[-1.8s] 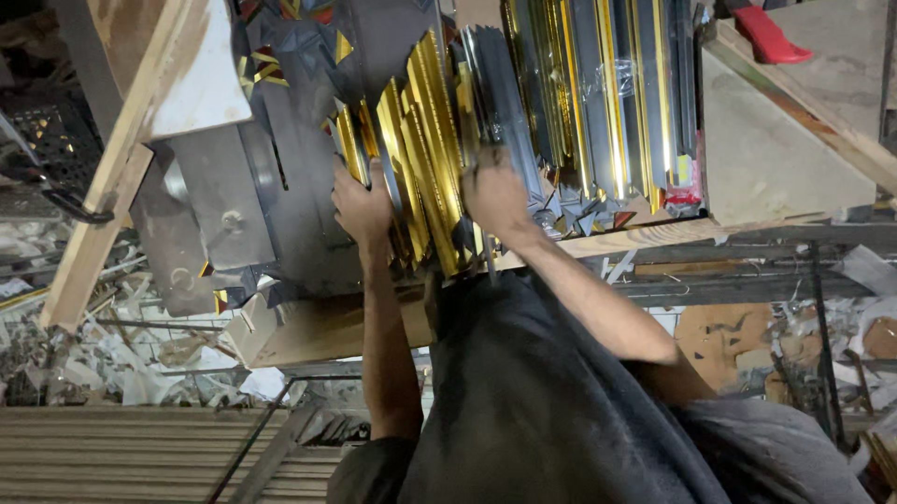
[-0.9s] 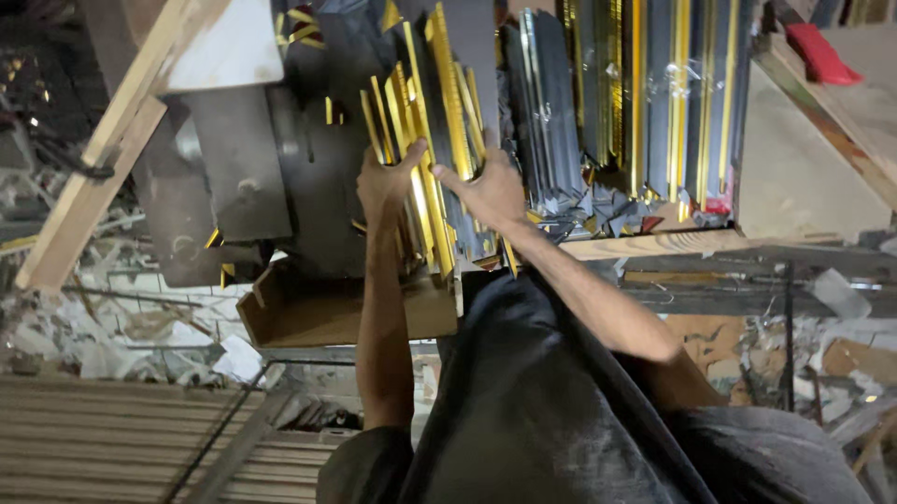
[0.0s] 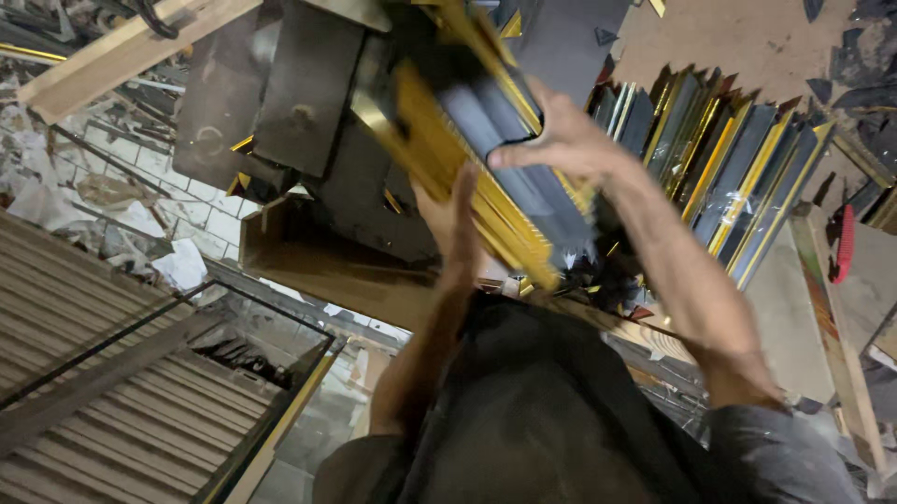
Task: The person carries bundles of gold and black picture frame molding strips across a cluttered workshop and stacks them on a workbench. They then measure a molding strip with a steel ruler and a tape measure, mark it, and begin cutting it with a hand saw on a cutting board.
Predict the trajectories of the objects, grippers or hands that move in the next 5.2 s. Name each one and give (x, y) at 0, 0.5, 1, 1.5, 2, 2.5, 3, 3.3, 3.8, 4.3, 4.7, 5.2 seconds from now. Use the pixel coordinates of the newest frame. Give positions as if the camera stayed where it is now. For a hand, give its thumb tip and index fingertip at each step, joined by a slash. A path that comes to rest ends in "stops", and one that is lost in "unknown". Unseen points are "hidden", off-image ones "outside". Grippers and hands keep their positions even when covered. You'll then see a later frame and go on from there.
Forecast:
bundle of gold and black molding strips: (476, 154) (499, 215) (513, 179) (499, 157) (493, 170) (537, 164) (517, 187) stops
left hand: (467, 184)/(451, 165) (520, 231)/(542, 197) (541, 192)/(580, 190) (528, 259)/(531, 255) (451, 315)/(449, 308) (414, 356)/(410, 347) (248, 438)/(248, 431) (196, 421)/(198, 409) (204, 360)/(222, 361) (113, 258)/(120, 265) (82, 201)/(85, 210) outside/(36, 3)
right hand: (491, 178)/(513, 82) (516, 212)/(455, 198) (462, 189)/(443, 194) (436, 217)/(419, 166) (409, 213)/(420, 184) (436, 202)/(433, 166) (454, 253)/(455, 251) (394, 327)/(404, 318) (314, 264)/(323, 254) (271, 220)/(281, 220) (219, 253)/(226, 254) (186, 169)/(194, 169)

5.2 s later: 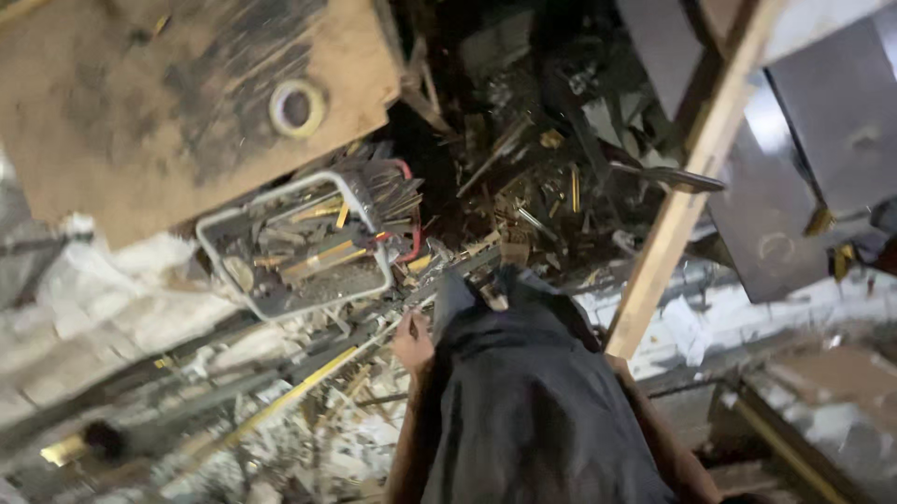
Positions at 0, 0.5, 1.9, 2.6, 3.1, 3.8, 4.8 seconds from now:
wooden miter jig with clamped fence: (754, 35) (754, 35) (754, 35) (730, 66) (687, 41) outside outside
left hand: (416, 311)/(417, 305) (422, 153)/(429, 149) outside outside outside outside outside
right hand: (583, 326)/(578, 323) (562, 316)/(559, 315) (536, 156)/(521, 163) (716, 69)/(728, 85) (704, 22)/(704, 44) (642, 7)/(651, 18) outside

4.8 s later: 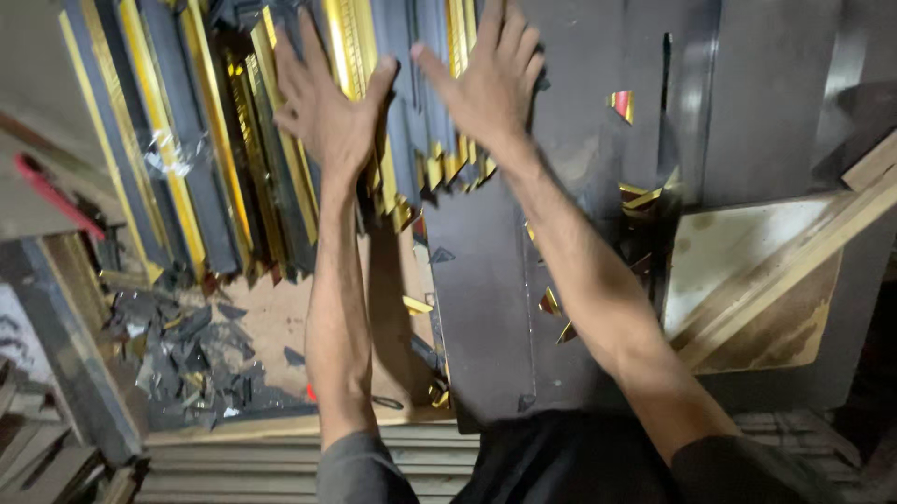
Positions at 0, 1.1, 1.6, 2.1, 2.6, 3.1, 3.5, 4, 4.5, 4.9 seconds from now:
bundle of gold and black molding strips: (413, 77) (418, 234) stops
wooden miter jig with clamped fence: (764, 280) (764, 280) (764, 280) (745, 285) (736, 272) (753, 301) (745, 293) (741, 291) (738, 298) (730, 207)
gold and black molding strip: hidden (379, 152) (505, 287) (513, 279) (555, 339) (602, 404) (696, 285) (682, 278) (691, 287) (667, 197)
left hand: (386, 73)/(300, 24) (410, 164)/(366, 153) (507, 300)/(479, 269) (532, 281)/(528, 269) (496, 199)/(499, 187) (640, 395)/(651, 393) (609, 346)/(604, 337) (611, 351)/(608, 341) (622, 357)/(620, 349) (547, 350)/(544, 347)
right hand: (419, 59)/outside (512, 397)/(521, 359) (749, 337)/(751, 318) (716, 310)/(716, 303) (714, 299)/(716, 295) (658, 360)/(643, 348) (710, 274)/(709, 262) (678, 304)/(670, 288) (698, 300)/(677, 292) (712, 187)/(684, 184)

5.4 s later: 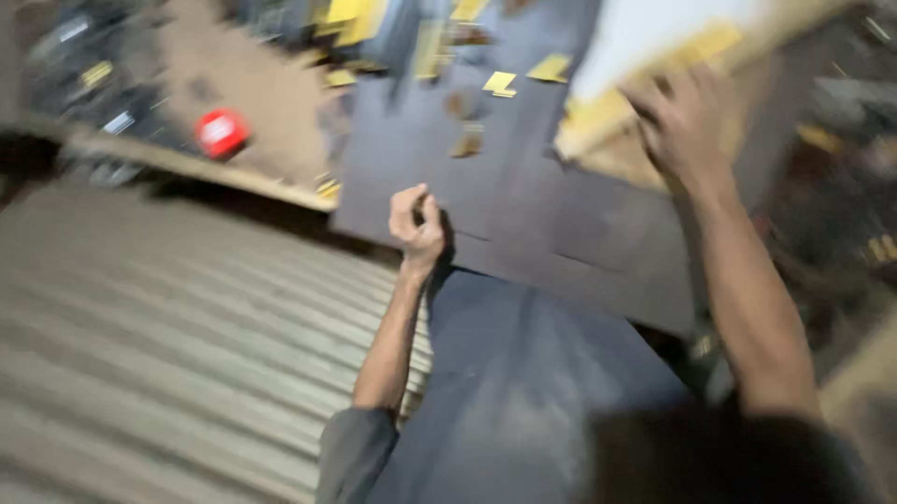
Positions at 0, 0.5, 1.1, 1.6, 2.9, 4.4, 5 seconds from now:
wooden miter jig with clamped fence: (662, 87) (625, 174) (632, 197) stops
gold and black molding strip: (652, 81) (616, 174) (537, 176) (385, 207) (474, 241) (408, 207) (440, 237)
red tape measure: (220, 133) (218, 119) (437, 216) (441, 209) (542, 238) (568, 299) (541, 296)
left hand: (427, 195)/(420, 187) (261, 113)/(212, 79) (488, 213)/(457, 168) (439, 187)/(409, 149) (524, 233)/(510, 220) (349, 200)/(376, 174) (345, 233)/(365, 208)
right hand: (640, 117)/(628, 96) (618, 183)/(619, 157) (540, 197)/(550, 175) (528, 216)/(526, 199) (536, 228)/(532, 214) (536, 278)/(542, 260) (517, 284)/(521, 267)

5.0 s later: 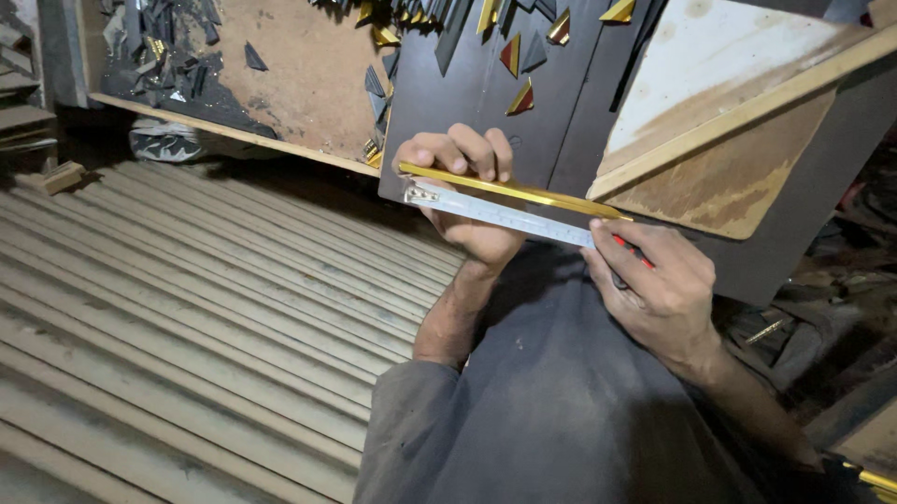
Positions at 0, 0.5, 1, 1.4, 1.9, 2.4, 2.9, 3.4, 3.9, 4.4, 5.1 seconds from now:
gold and black molding strip: (512, 192) (491, 204) (451, 218) (467, 216) (466, 214) (468, 212) (471, 209) (448, 204) (485, 190) stops
red tape measure: (628, 252) (649, 261) (693, 288) (686, 277) (672, 265) (655, 262) (653, 263) (651, 255) (649, 263) (656, 247) (662, 256)
left hand: (413, 189)/(432, 163) (346, 201)/(360, 188) (290, 224)/(328, 204) (309, 204)/(301, 182) (297, 214)/(319, 199) (300, 221)/(320, 179) (301, 212)/(346, 197) (332, 199)/(313, 165) (420, 155)/(378, 154) outside (365, 39)/(335, 33)
right hand: (589, 246)/(595, 227) (602, 257)/(616, 237) (628, 277)/(645, 255) (632, 266)/(644, 248) (639, 255)/(644, 236) (624, 254)/(630, 232) (621, 246)/(625, 230) (623, 253)/(626, 232) (616, 259)/(640, 217) (634, 244)/(650, 221) (660, 243)/(674, 221)

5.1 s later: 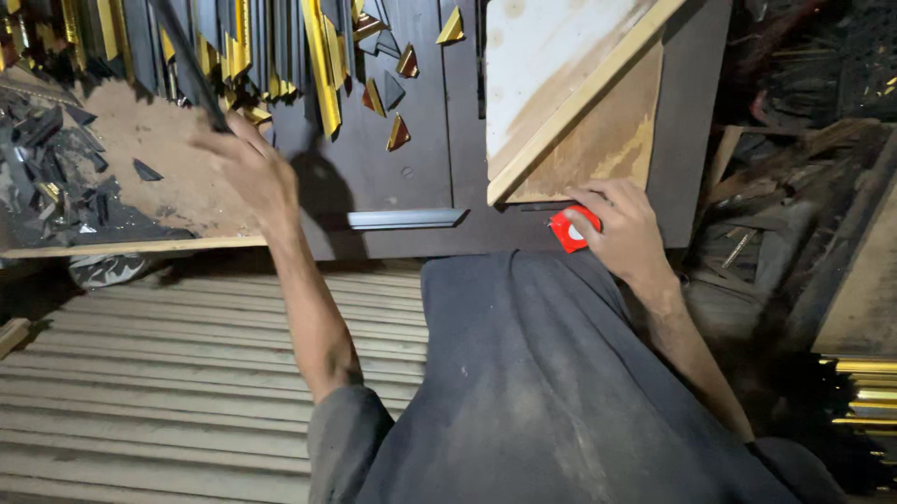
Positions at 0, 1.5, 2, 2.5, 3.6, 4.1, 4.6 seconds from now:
wooden miter jig with clamped fence: (577, 101) (556, 115) (561, 66) (567, 21) (576, 85) stops
gold and black molding strip: (189, 63) (537, 127) (524, 85) (511, 42) hidden (445, 181) (387, 152)
red tape measure: (575, 228) (571, 229) (571, 229) (571, 229) (545, 224) (564, 247) (563, 239)
left hand: (234, 118)/(206, 120) (473, 197)/(472, 177) (389, 182)/(383, 165) (381, 201)/(376, 185) (475, 117)/(469, 109) (464, 189)/(469, 189) (401, 141)/(399, 139)
right hand: (568, 216)/(572, 193) (533, 168)/(516, 141) unknown

